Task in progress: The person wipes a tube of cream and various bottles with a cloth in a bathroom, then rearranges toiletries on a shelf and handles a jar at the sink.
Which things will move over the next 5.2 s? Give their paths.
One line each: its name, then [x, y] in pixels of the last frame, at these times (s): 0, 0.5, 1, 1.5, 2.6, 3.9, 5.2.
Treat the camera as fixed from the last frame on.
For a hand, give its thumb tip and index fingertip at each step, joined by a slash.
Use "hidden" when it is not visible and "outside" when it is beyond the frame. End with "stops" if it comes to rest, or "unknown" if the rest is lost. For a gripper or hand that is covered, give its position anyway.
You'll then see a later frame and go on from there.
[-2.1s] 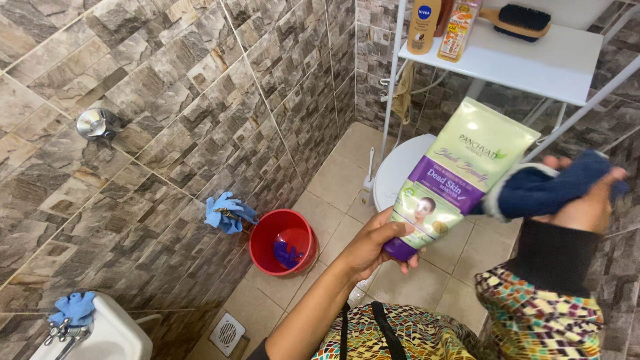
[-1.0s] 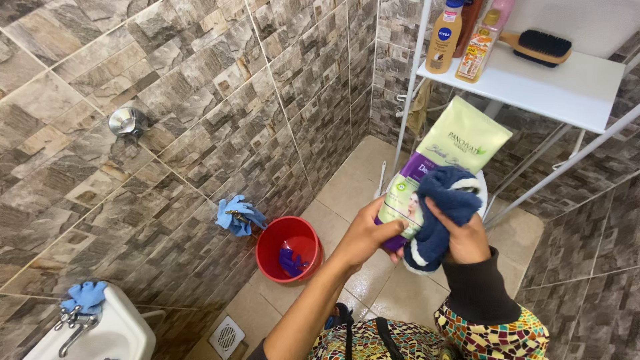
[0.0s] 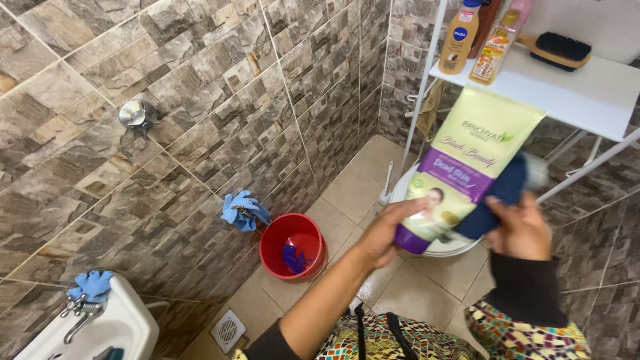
green and purple cream tube: [463, 168] [486, 177] [515, 217] [517, 224] [500, 233] [492, 232] [481, 259]
dark blue cloth with white trim: [505, 190] [431, 191] [429, 210] [409, 208] [406, 197] [427, 208] [462, 208]
left hand: [421, 203]/[439, 207] [442, 213]/[451, 209] [423, 201]/[435, 219] [412, 205]/[417, 214] [404, 197]/[410, 205] [453, 248]/[442, 229] [478, 235]/[470, 242]
right hand: [512, 207]/[506, 199] [482, 205]/[485, 189] [556, 217]/[531, 215] [536, 227]/[537, 230] [500, 247]/[514, 253] [534, 221]/[528, 216] [482, 241]/[486, 226]

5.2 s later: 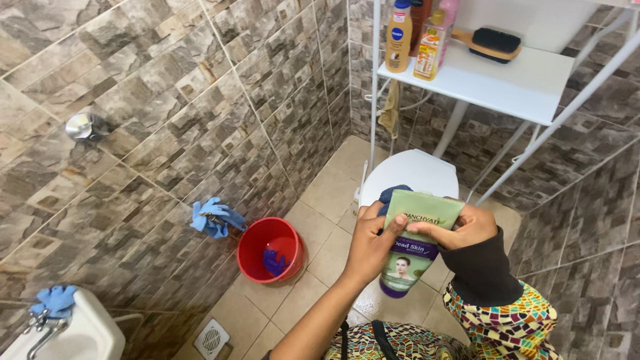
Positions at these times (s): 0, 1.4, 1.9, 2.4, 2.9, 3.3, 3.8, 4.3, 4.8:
green and purple cream tube: [414, 242] [357, 214] [359, 213] [366, 205] [370, 219] [364, 231] [381, 230] [338, 192] [364, 190]
dark blue cloth with white trim: [393, 196] [403, 225] [419, 216] [401, 214] [407, 220] [402, 218] [403, 200] [368, 220] [396, 216]
left hand: [405, 219]/[406, 228] [337, 174]/[359, 196] [339, 177]/[358, 195] [381, 210]/[375, 200] [390, 223]/[386, 201] [380, 237]/[378, 215] [375, 263]/[392, 229] [362, 206]/[305, 159] [381, 213]/[333, 162]
right hand: [415, 225]/[420, 212] [412, 231]/[403, 220] [417, 216]/[416, 194] [406, 210]/[403, 201] [415, 215]/[414, 198] [407, 208]/[404, 196] [421, 197]/[419, 181] [372, 211]/[369, 191] [406, 211]/[411, 200]

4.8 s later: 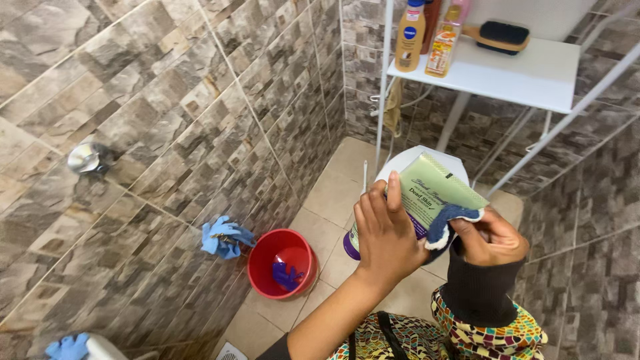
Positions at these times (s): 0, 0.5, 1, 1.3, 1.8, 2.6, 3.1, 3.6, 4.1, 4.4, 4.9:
green and purple cream tube: [420, 202] [451, 216] [468, 244] [530, 221] [498, 203] [507, 168] [528, 128] [531, 61] [508, 41] [488, 37] [489, 19]
dark blue cloth with white trim: [446, 224] [496, 246] [495, 239] [529, 215] [491, 204] [405, 236] [378, 181] [387, 133] [409, 138] [422, 131] [428, 121]
left hand: [434, 223]/[389, 176] [436, 247]/[425, 181] [448, 226]/[465, 216] [493, 267]/[491, 236] [459, 238]/[455, 214] [401, 197]/[409, 200] [382, 146]/[392, 151] [392, 100]/[398, 107] [408, 112]/[414, 116] [420, 106]/[425, 110] [428, 116]/[429, 96]
right hand: [456, 218]/[460, 206] [526, 229]/[527, 218] [501, 229]/[481, 211] [531, 201]/[512, 189] [503, 182]/[502, 173] [461, 216]/[465, 198] [491, 184]/[498, 177] [502, 112]/[510, 104] [484, 81]/[490, 73] [469, 79]/[479, 68] [472, 102]/[495, 81]

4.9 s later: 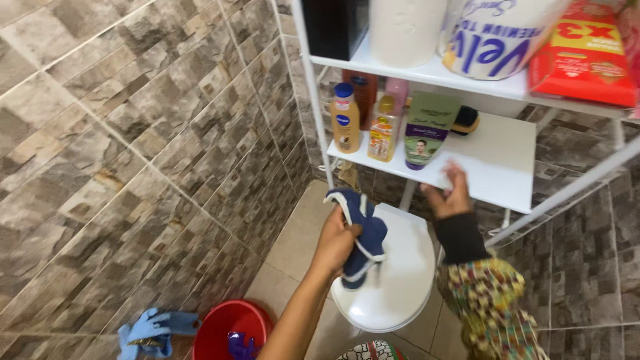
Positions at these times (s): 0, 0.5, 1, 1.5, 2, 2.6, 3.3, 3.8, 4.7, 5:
dark blue cloth with white trim: [361, 235] [318, 249] outside outside outside outside outside outside outside outside
left hand: [362, 229]/[363, 202] [294, 266]/[306, 241] outside outside outside outside outside outside unknown
right hand: [424, 191]/[449, 165] [345, 235]/[336, 236] outside outside outside outside outside outside outside outside

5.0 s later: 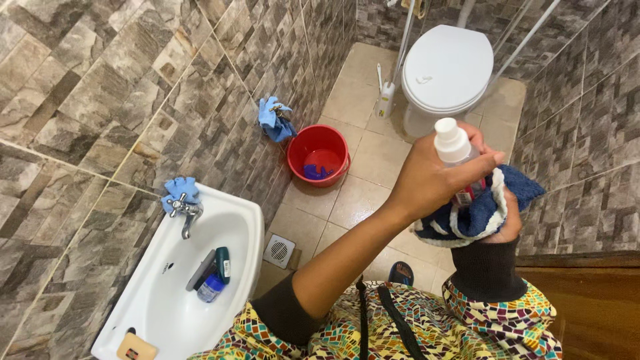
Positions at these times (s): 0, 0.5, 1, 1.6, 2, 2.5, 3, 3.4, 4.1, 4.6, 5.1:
dark blue cloth with white trim: [480, 210] [466, 216] [457, 230] [524, 199] [531, 237] [500, 207] [475, 195] [482, 196] [431, 261] [432, 266] [474, 262]
clear spray bottle with pink label: [459, 165] [449, 167] [459, 170] [499, 174] [475, 239] [471, 203] [448, 171] [444, 170] [353, 153] [367, 153] [386, 149]
left hand: [497, 161]/[479, 160] [483, 199]/[437, 103] [488, 207]/[473, 175] [486, 213]/[483, 186] [489, 280]/[468, 278] [505, 241]/[488, 206] [446, 209]/[427, 170] [449, 216]/[431, 162] [373, 142]/[372, 139] [396, 150]/[403, 158] [417, 153]/[411, 152]
right hand: [507, 183]/[487, 152] [497, 188]/[479, 172] [489, 195]/[485, 176] [492, 201]/[512, 135] [520, 256]/[500, 233] [492, 195]/[475, 196] [426, 199]/[432, 161] [448, 186]/[437, 159] [409, 231]/[410, 221] [418, 237]/[420, 218] [443, 223]/[444, 210]

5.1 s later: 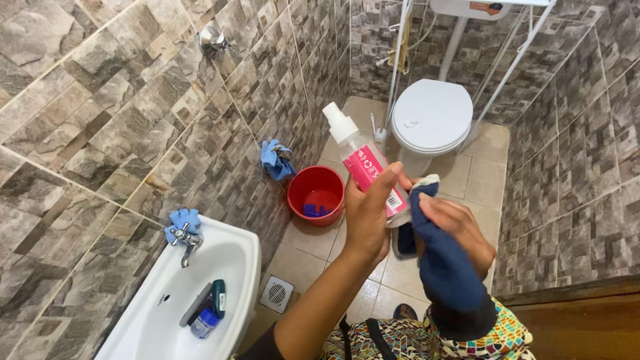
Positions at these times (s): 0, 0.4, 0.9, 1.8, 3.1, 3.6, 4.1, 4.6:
dark blue cloth with white trim: [442, 255] [425, 271] [538, 206] [536, 131] [455, 15] outside outside [465, 3]
clear spray bottle with pink label: [368, 168] [369, 167] [446, 194] [515, 135] outside outside outside [470, 0]
left hand: [390, 168]/[387, 167] [388, 167]/[396, 178] [459, 218]/[441, 195] [534, 140]/[516, 110] [469, 21]/[454, 6] outside outside outside
right hand: [416, 225]/[414, 211] [405, 249]/[407, 230] [518, 209]/[524, 190] [548, 128]/[507, 125] outside outside outside [466, 12]/outside

